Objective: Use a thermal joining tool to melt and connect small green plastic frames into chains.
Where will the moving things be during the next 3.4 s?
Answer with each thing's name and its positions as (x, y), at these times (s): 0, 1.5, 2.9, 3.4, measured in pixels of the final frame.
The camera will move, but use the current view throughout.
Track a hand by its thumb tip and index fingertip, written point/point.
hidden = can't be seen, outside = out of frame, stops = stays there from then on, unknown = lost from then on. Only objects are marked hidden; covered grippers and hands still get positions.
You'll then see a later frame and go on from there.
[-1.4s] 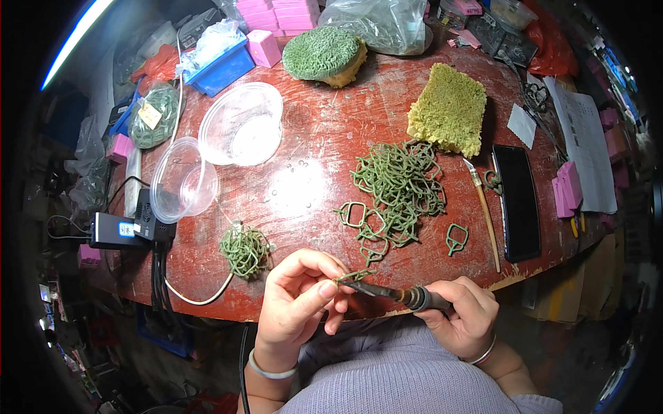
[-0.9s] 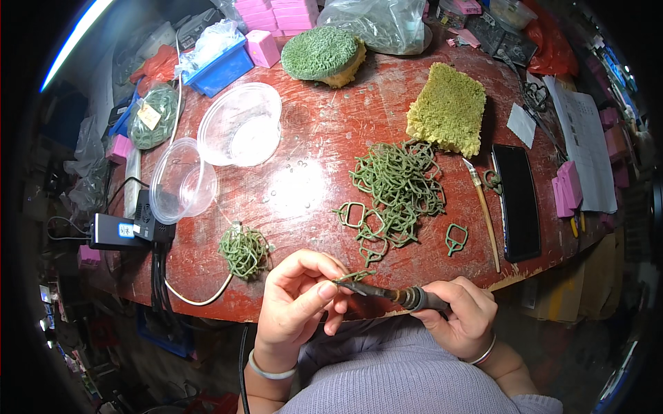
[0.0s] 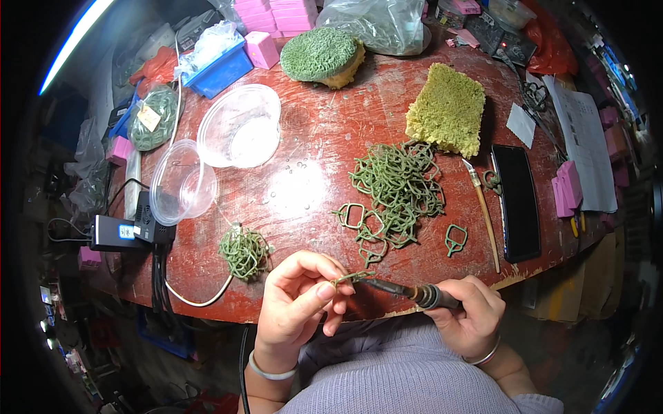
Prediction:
soldering iron: (425, 296) (447, 287) (424, 300) (418, 303)
left hand: (326, 287)/(331, 273) (322, 284)/(329, 272) (335, 286)/(321, 262) (334, 286)/(316, 263)
right hand: (422, 309)/(440, 289) (443, 299)/(461, 282) (421, 312)/(440, 290) (418, 316)/(436, 291)

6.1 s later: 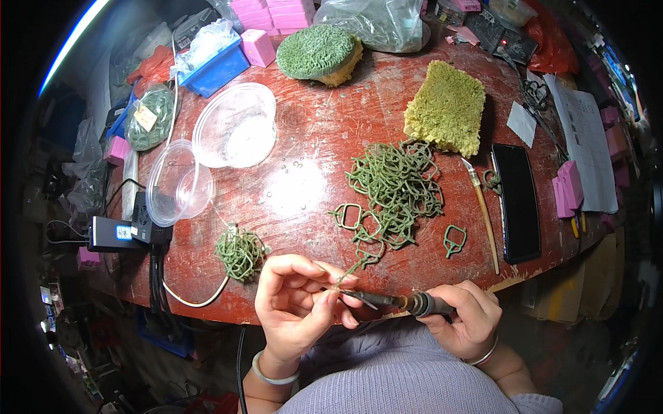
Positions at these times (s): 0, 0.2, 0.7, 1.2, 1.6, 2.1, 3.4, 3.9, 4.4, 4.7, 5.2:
soldering iron: (416, 304) (417, 304) (420, 302) (426, 292) (431, 283) (403, 250) (437, 281) (432, 282) (426, 281) stops
small green plastic frame: (349, 271) (349, 271) (349, 271) (349, 270) (353, 271) (371, 284) (364, 271) stops

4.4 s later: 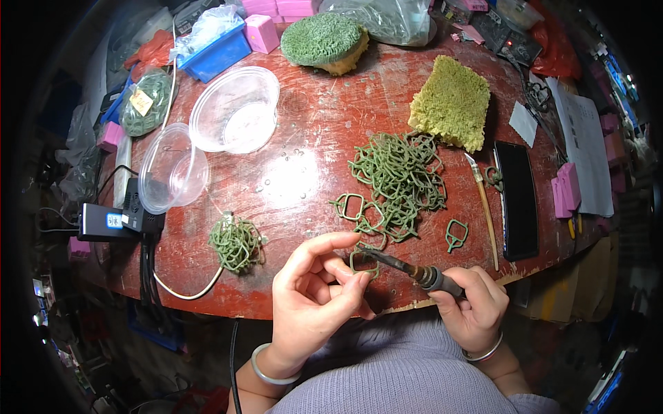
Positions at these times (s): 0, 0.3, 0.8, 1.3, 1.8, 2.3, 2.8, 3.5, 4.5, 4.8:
soldering iron: (427, 276) (425, 277) (424, 277) (427, 279) (434, 277) (455, 267) (455, 264) (449, 270) (406, 236) (404, 246)
small green plastic frame: (350, 206) (350, 206) (350, 206) (350, 206) (350, 206) (350, 206) (350, 206) (347, 204) (376, 273) (373, 275)
right hand: (430, 291)/(448, 276) (429, 292)/(447, 277) (428, 292)/(447, 278) (429, 292)/(447, 278) (433, 289)/(451, 275) (448, 282)/(462, 271) (449, 280)/(463, 269) (442, 285)/(458, 270) (388, 289)/(401, 265) (386, 293)/(403, 267)

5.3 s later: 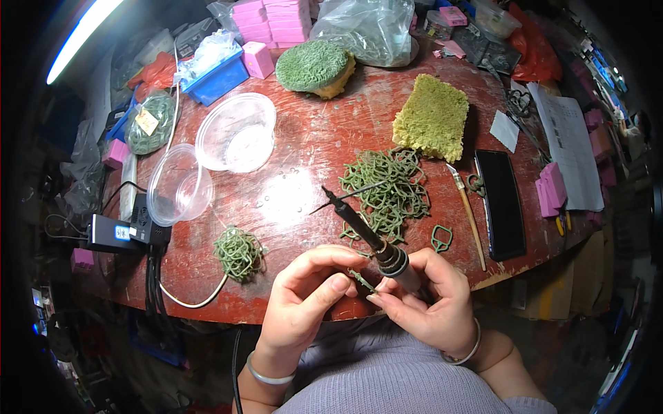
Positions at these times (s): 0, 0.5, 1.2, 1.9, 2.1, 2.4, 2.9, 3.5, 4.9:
soldering iron: (390, 258) (382, 261) (389, 253) (377, 250) (385, 258) (410, 263) (410, 275) (417, 286) (408, 281)
small green plastic frame: (362, 280) (362, 283) (327, 283) (321, 277) (319, 275) (313, 273) (312, 282) (326, 260) (343, 264)
left hand: (341, 279)/(350, 259) (351, 290)/(351, 276) (322, 276)/(319, 254) (312, 282)/(312, 261) (310, 283)/(306, 260) (305, 276)/(303, 255) (304, 276)/(298, 259) (321, 264)/(322, 249) (334, 277)/(335, 258)
right hand: (377, 297)/(393, 275) (376, 297)/(390, 275) (388, 284)/(394, 255) (388, 284)/(388, 259) (396, 290)/(400, 260) (414, 286)/(427, 265) (412, 295)/(427, 277) (413, 300)/(432, 287) (406, 295)/(427, 282)

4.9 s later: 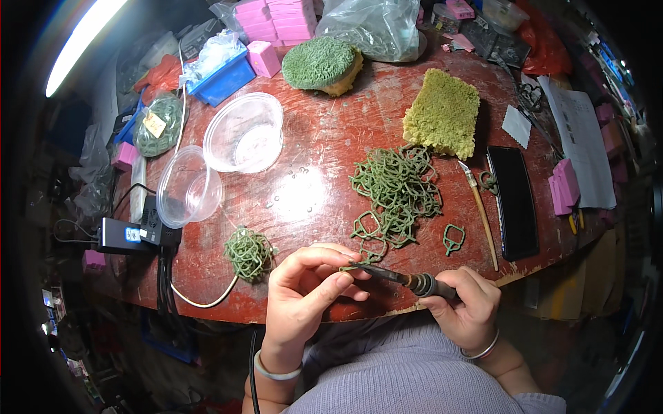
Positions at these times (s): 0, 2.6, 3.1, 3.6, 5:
soldering iron: (420, 284) (417, 287) (421, 287) (425, 286) (442, 274)
small green plastic frame: (353, 268) (354, 270) (352, 269) (343, 278) hidden
left hand: (344, 280)/(345, 261) (345, 283)/(346, 265) (346, 283)/(347, 264) (342, 296)/(334, 259) (333, 244)/(338, 232)
right hand: (417, 298)/(438, 284) (414, 301)/(437, 286) (416, 300)/(439, 285) (418, 300)/(440, 285) (433, 292)/(449, 278)

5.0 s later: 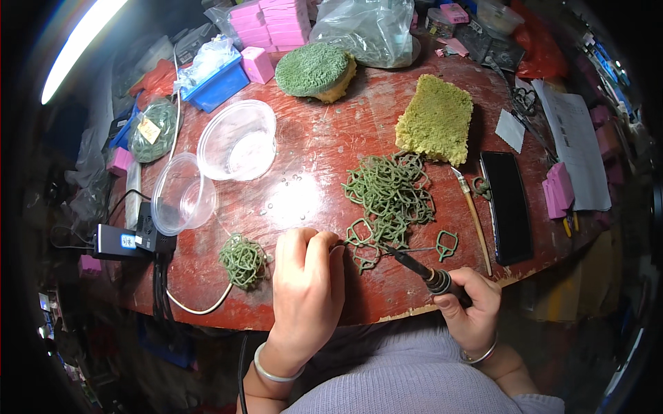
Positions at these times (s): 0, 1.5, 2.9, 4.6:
soldering iron: (436, 279) (438, 277) (397, 249) (418, 292)
small green plastic frame: (359, 232) (336, 271) (372, 305) (349, 275)
left hand: (327, 250)/(332, 238) (339, 298)/(334, 232) (347, 280)/(363, 277) (322, 272)/(335, 266)
right hand: (427, 297)/(443, 284) (429, 293)/(443, 283) (386, 306)/(398, 293) (414, 305)/(435, 289)

